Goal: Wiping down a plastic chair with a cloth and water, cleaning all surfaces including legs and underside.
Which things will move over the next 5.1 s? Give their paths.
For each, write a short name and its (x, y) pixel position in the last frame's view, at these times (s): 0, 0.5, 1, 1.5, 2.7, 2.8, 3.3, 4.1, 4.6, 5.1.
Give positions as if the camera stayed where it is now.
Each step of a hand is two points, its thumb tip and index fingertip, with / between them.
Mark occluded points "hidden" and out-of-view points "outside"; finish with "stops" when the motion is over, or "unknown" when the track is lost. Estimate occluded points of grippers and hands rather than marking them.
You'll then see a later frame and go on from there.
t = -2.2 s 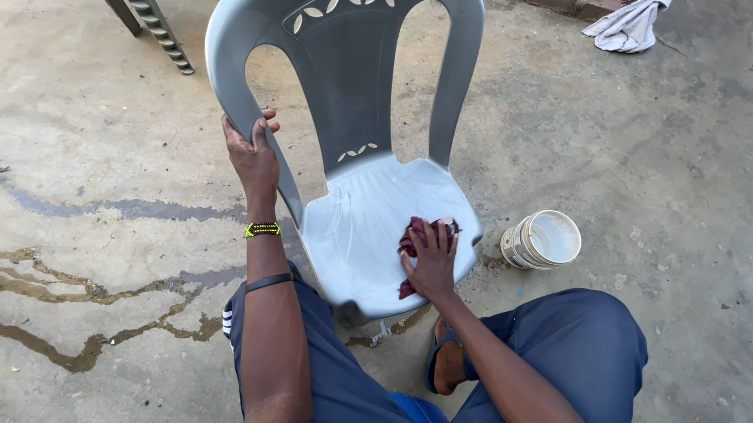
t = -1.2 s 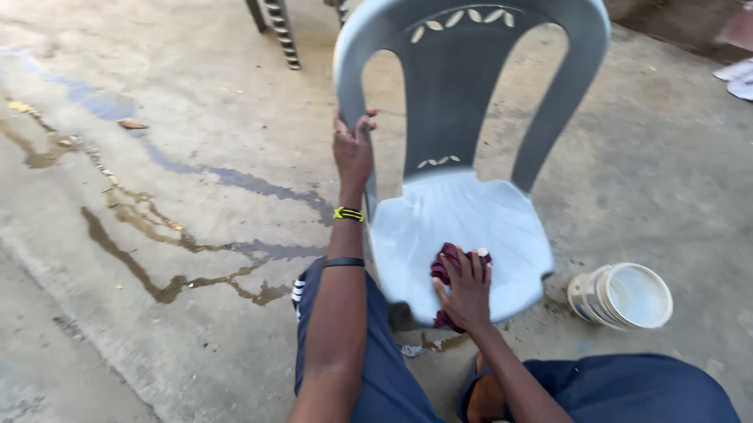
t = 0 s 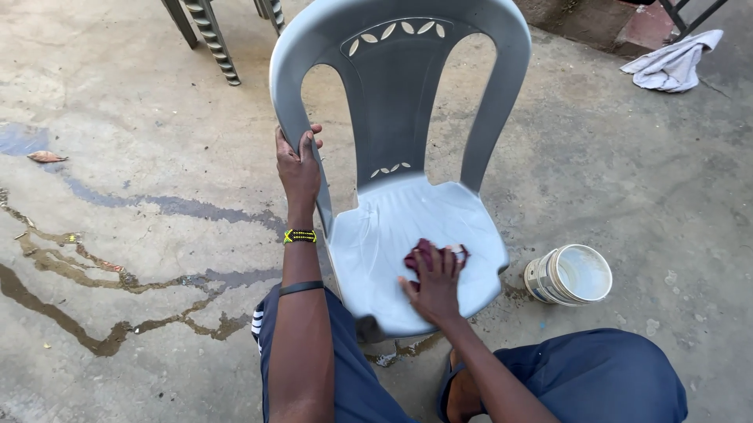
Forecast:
grey plastic chair: (400, 200) (404, 185) (401, 192) (402, 188) (404, 184) (398, 185) (404, 188) stops
maroon cloth: (431, 256) (394, 197) (421, 181) (453, 138) outside (401, 3) (351, 34) (300, 55) (405, 69) (437, 46)
left hand: (308, 132)/(302, 122) (309, 129)/(310, 125) (309, 125)/(310, 121) (310, 128)/(310, 123) (320, 132)/(320, 124) (317, 133)/(318, 128) (321, 137)/(323, 128) stops
right hand: (403, 279)/(418, 252) (380, 212)/(388, 189) (417, 198)/(406, 182) (452, 147)/(447, 142) outside outside outside (301, 55)/(274, 22) (359, 42)/outside outside

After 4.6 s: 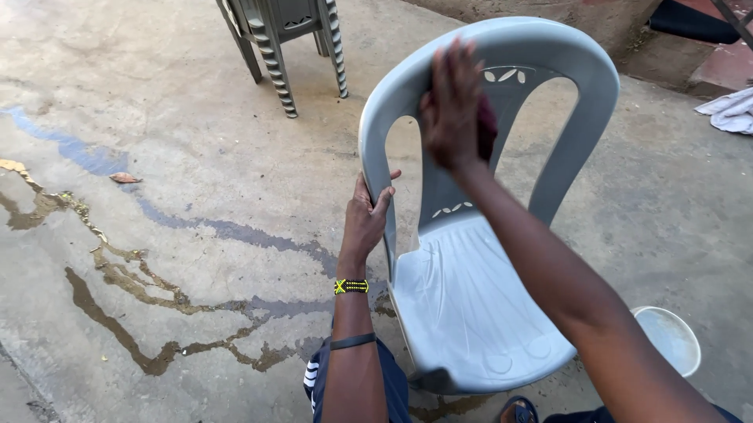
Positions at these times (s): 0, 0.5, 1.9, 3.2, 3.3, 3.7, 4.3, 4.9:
grey plastic chair: (461, 235) (465, 235) (458, 237) (459, 228) (458, 229) (462, 219) (470, 235) (465, 235)
maroon cloth: (482, 123) (515, 99) (464, 189) (408, 272) (415, 272) (442, 234) (508, 276) (434, 289)
left hand: (390, 189)/(390, 171) (394, 188)/(389, 177) (391, 186)/(383, 170) (387, 183)/(368, 159) (388, 182)/(371, 159) (390, 181)/(376, 163) (397, 181)/(346, 125) (395, 194)/(366, 179)
right hand: (434, 96)/(441, 53) (541, 45)/(528, 25) (461, 201)/(452, 184) (413, 279)/(403, 258) (419, 273)/(409, 261) (436, 240)/(434, 227) (503, 286)/(498, 267) (430, 305)/(427, 279)

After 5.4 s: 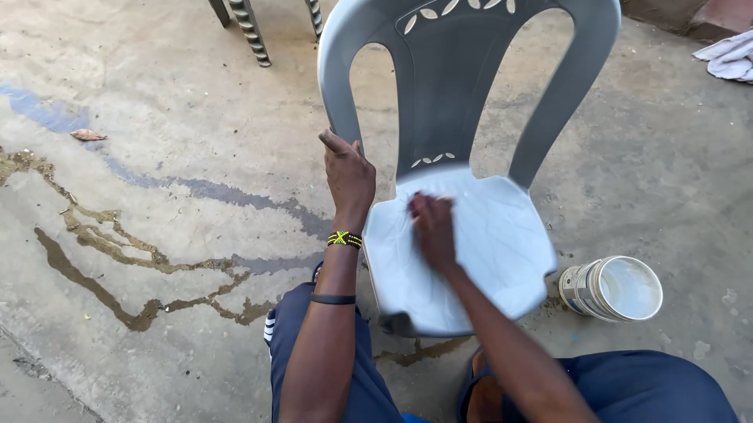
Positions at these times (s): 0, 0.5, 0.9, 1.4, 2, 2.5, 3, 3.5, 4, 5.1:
maroon cloth: (424, 206) (492, 238) (433, 260) (375, 198) (347, 102) outside (283, 79) outside (421, 120) (378, 220)
left hand: (352, 145)/(327, 131) (354, 143)/(327, 129) (355, 133)/(337, 131) (346, 130)/(356, 153) (342, 138)/(349, 126) (352, 172)/(362, 138) (354, 171)/(347, 131) (347, 172)/(356, 136) (358, 168)/(355, 133) (361, 163)/(340, 131)
right hand: (416, 217)/(415, 200) (481, 251)/(479, 228) (422, 276)/(429, 249) (377, 194)/(374, 185) (340, 108)/(360, 72) outside (287, 102)/(275, 88) (403, 18)/(385, 8) (429, 143)/(409, 127) (374, 240)/(381, 221)

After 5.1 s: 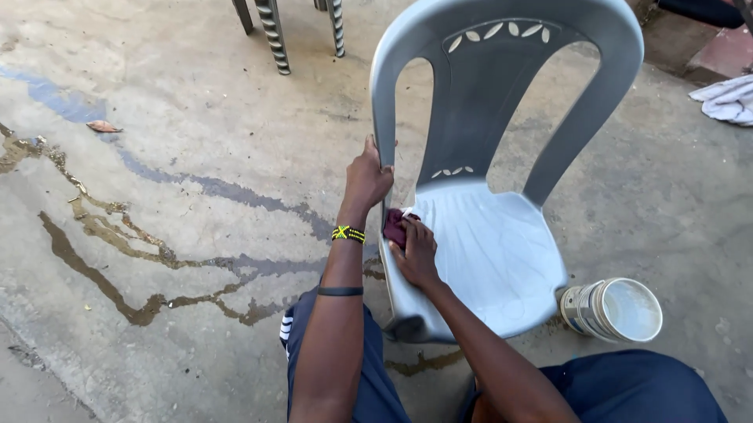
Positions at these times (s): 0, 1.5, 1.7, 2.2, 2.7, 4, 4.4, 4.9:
grey plastic chair: (461, 200) (463, 219) (465, 216) (462, 211) (473, 204) (521, 169) (517, 162) (513, 159)
maroon cloth: (397, 227) (456, 309) (448, 295) (544, 273) (565, 266) (519, 265) (493, 304) (542, 223)
left hand: (394, 168)/(374, 137) (384, 165)/(362, 137) (382, 166)/(361, 137) (391, 203)/(367, 193) (405, 256)/(401, 273) (513, 190)/(510, 186) (495, 189)/(503, 175) (513, 171)/(511, 190)
right hand: (392, 246)/(399, 228) (447, 324)/(452, 298) (453, 311)/(453, 287) (538, 285)/(551, 269) (560, 275)/(574, 268) (511, 257)/(526, 251) (483, 306)/(509, 299) (540, 221)/(570, 188)

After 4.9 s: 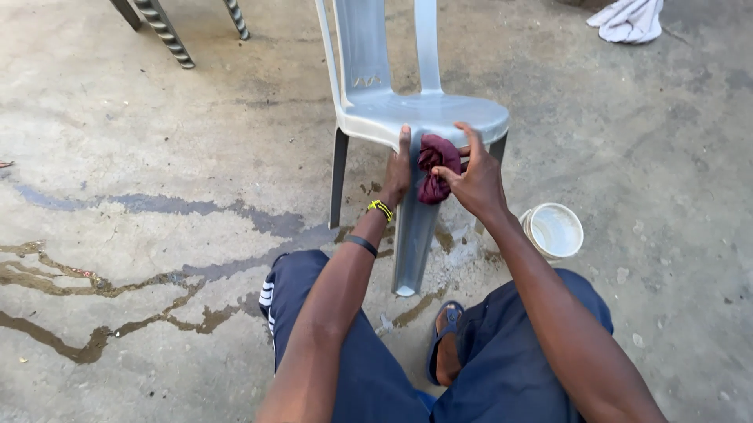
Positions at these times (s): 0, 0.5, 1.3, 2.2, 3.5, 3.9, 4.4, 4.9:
maroon cloth: (438, 165) (416, 183) hidden (396, 261) (413, 157) (407, 215) (410, 178) (390, 274)
left hand: (407, 120)/(419, 141) (406, 121)/(422, 145) (404, 142)/(400, 136) (381, 121)/(391, 138) (405, 125)/(412, 148) (396, 122)/(404, 140) (394, 119)/(399, 133) (397, 113)/(410, 137)
right hand: (435, 162)/(455, 125) (415, 191)/(411, 171) (396, 196)/(402, 136) (386, 268)/(403, 270) (421, 178)/(414, 145) (401, 250)/(402, 214) (420, 185)/(408, 166) (400, 289)/(391, 267)

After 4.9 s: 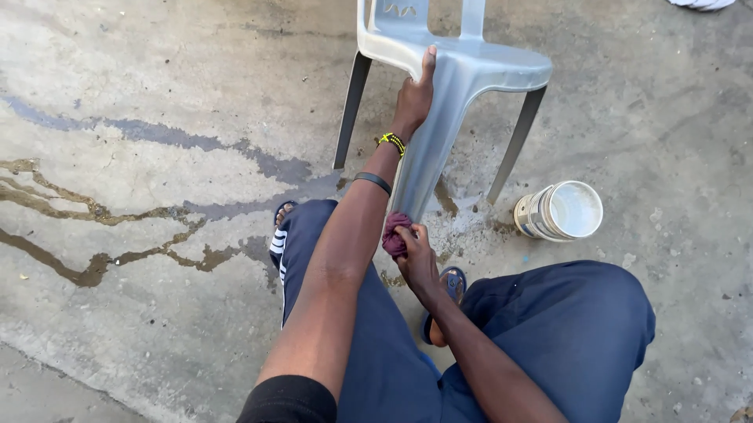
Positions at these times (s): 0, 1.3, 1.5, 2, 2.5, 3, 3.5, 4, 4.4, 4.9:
grey plastic chair: (445, 49) (432, 73) (434, 69) (430, 79) (439, 66) (431, 72) (417, 62) (417, 58) (414, 54) (443, 59)
maroon cloth: (397, 234) (354, 178) (448, 126) (416, 215) (446, 172) (412, 254) (432, 229) (416, 208) (421, 214) (403, 235)
left hand: (433, 51)/(441, 84) (436, 84)/(431, 92) (406, 59)/(405, 94) (400, 58)/(397, 92) (413, 64)/(419, 53) (409, 67)/(405, 104) (393, 64)/(412, 88) (395, 64)/(427, 83) (390, 63)/(400, 99) (445, 81)/(429, 120)
right hand: (405, 250)/(398, 227) (414, 184)/(413, 174) (442, 152)/(447, 121) (419, 248)/(411, 223) (443, 172)/(455, 153) (417, 252)/(417, 232) (421, 241)/(427, 229) (425, 215)/(426, 206) (423, 227)/(418, 220) (414, 239)/(410, 234)

